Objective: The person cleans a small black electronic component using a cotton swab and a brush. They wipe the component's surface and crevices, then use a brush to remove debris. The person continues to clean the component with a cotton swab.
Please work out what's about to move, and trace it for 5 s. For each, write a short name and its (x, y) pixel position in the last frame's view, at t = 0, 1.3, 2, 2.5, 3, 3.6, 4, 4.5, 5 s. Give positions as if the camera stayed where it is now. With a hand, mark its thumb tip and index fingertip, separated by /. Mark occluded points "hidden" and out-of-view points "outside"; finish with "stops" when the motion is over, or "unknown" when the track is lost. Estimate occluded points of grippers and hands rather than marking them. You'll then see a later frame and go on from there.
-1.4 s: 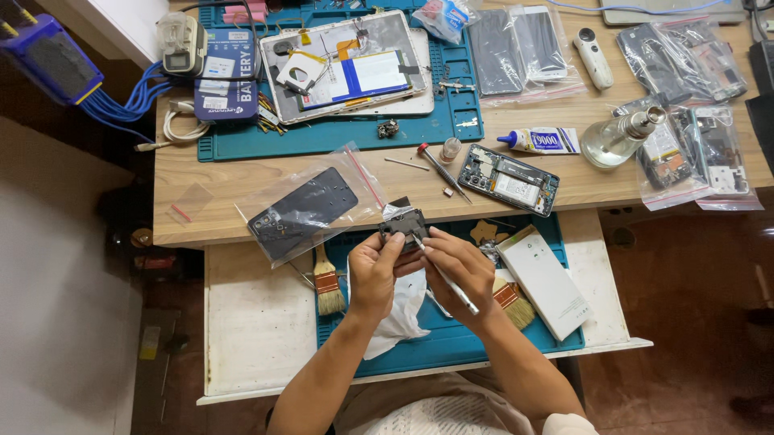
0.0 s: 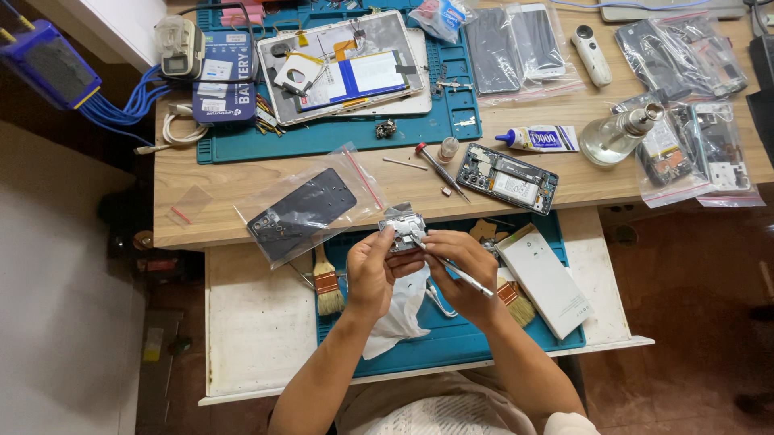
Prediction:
thin silver precision knife: (452, 267) (469, 257) (468, 259) (470, 262) (459, 266) (456, 275) (454, 277) (450, 281) (459, 273)
left hand: (391, 228)/(406, 238) (393, 227)/(405, 245) (404, 235)/(417, 246) (403, 235)/(414, 248) (404, 237)/(412, 251) (401, 236)/(413, 249) stops

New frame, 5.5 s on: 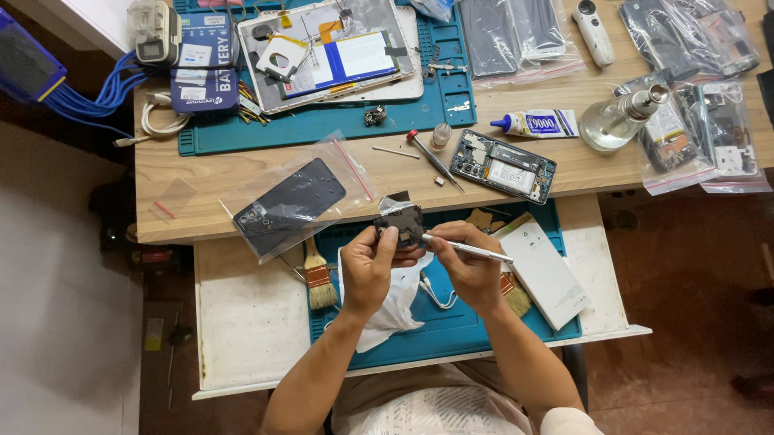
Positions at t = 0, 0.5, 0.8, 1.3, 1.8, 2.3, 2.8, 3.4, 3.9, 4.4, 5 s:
small black electronic component: (400, 225) (399, 225) (397, 225) (396, 224) (398, 226) (394, 223) (397, 222) (392, 219) (380, 216) (319, 194) (359, 211)
thin silver precision knife: (464, 248) (472, 249) (463, 257) (452, 266) (460, 258) (460, 259) (456, 262) (437, 271) (462, 249) (395, 176) (392, 170)
left hand: (395, 228)/(408, 241) (391, 227)/(403, 239) (392, 227)/(404, 241) (391, 227)/(403, 239) (392, 228)/(403, 242) (390, 227)/(401, 244) (391, 229)/(403, 244) (383, 224)/(396, 236) (373, 221)/(387, 226) (320, 211)/(329, 211) (363, 219)/(364, 214)
right hand: (434, 238)/(432, 236) (443, 239)/(438, 236) (429, 244)/(433, 239) (425, 251)/(425, 247) (429, 247)/(427, 244) (430, 248)/(430, 244) (428, 250)/(426, 247) (413, 253)/(411, 251) (443, 232)/(442, 223) (405, 200)/(410, 191) (428, 259)/(438, 264)

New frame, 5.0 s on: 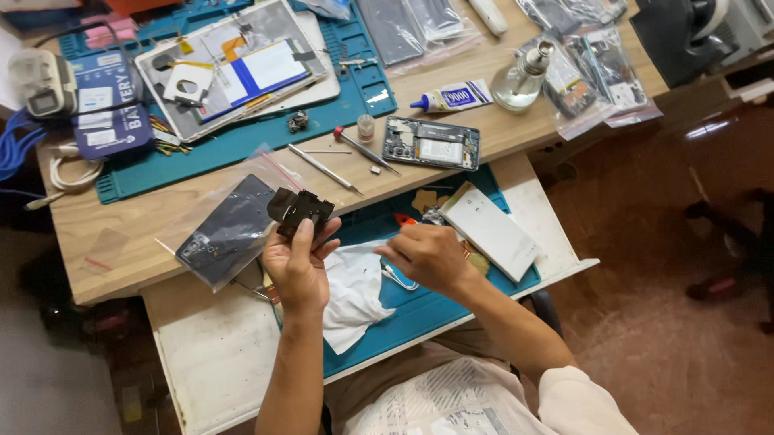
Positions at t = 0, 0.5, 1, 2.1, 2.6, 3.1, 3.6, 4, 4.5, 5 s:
small black electronic component: (301, 214) (333, 213) (342, 216) (376, 229) (380, 230) (382, 231) (386, 234) stops
wide brush with orange-tipped handle: (469, 251) (469, 251) (444, 254) (456, 252) (469, 241) (456, 251) (454, 227) (455, 246) (463, 231) (442, 239)
left hand: (306, 221)/(306, 216) (333, 220)/(332, 217) (336, 224)/(339, 220) (370, 234)/(381, 228) (376, 238)/(381, 224) (381, 241)/(388, 239) stops
right hand: (380, 247)/(391, 249) (478, 252)/(496, 213) (442, 269)/(444, 241) (431, 246)/(438, 223) (448, 237)/(469, 225) (425, 251)/(450, 242) (426, 219)/(451, 225) (424, 247)/(448, 239) (438, 223)/(461, 233) (421, 229)/(451, 238)

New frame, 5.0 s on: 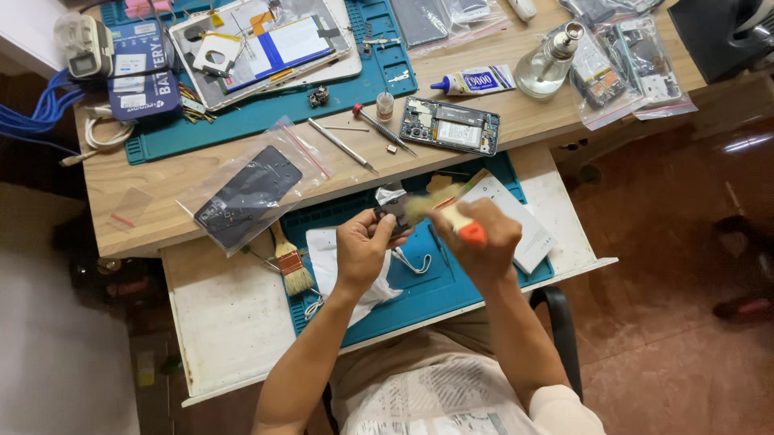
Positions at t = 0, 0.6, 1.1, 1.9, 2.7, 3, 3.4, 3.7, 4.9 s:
small black electronic component: (395, 211) (408, 210) (409, 201) (418, 204) (414, 209) (413, 211) (417, 210) (410, 206) (403, 207)
wide brush with orange-tipped handle: (449, 216) (485, 215) (451, 220) (462, 227) stops
left hand: (393, 220)/(400, 216) (401, 217)/(406, 216) (403, 213)/(401, 216) (412, 213)/(415, 215) (409, 220)/(412, 213) (409, 221)/(412, 215) (412, 221)/(415, 216) (405, 217)/(409, 209) (397, 217)/(401, 213)
right hand: (428, 206)/(458, 216) (478, 221)/(475, 220) (463, 236)/(446, 231) outside outside outside outside outside outside

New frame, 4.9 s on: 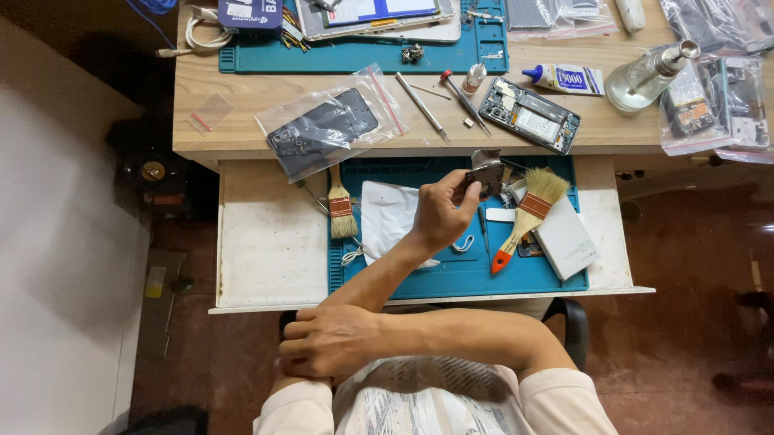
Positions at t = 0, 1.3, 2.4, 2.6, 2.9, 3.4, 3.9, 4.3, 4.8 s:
small black electronic component: (485, 178) (437, 156) (441, 161) (431, 160) (401, 154) (402, 150) (416, 166) (424, 172) (426, 179)
thin silver precision knife: (422, 108) (422, 108) (422, 108) (422, 108) (422, 108) (417, 100) (511, 131) (501, 169) (497, 173)
left hand: (477, 186)/(480, 184) (423, 160)/(424, 155) (441, 169)/(437, 158) (433, 167)/(427, 155) (416, 158)/(403, 143) (410, 152)/(394, 138) (415, 160)/(405, 139) (423, 167)/(415, 150) (430, 172)/(423, 155)
right hand: (295, 369)/(284, 364) (441, 178)/(453, 155) (451, 180)/(459, 163) (454, 175)/(460, 155) (511, 132)/(506, 133) (433, 121)/(431, 114) (497, 133)/(498, 127) (477, 165)/(469, 159) (468, 169)/(463, 166)

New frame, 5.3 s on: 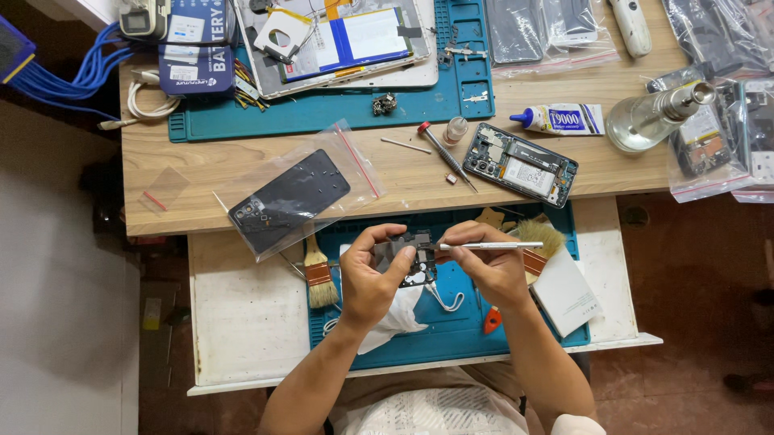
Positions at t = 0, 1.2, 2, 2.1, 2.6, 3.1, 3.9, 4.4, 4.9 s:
thin silver precision knife: (485, 245) (485, 241) (485, 246) (485, 246) (487, 249) (485, 260) (476, 281) (479, 275) (481, 267)
right hand: (453, 248)/(448, 242) (460, 245)/(450, 237) (450, 250)/(446, 243) (451, 250)/(445, 243) (451, 250)/(447, 245) (446, 255)/(443, 248) (435, 263)/(435, 257) (436, 260)/(434, 252) (443, 257)/(442, 249)

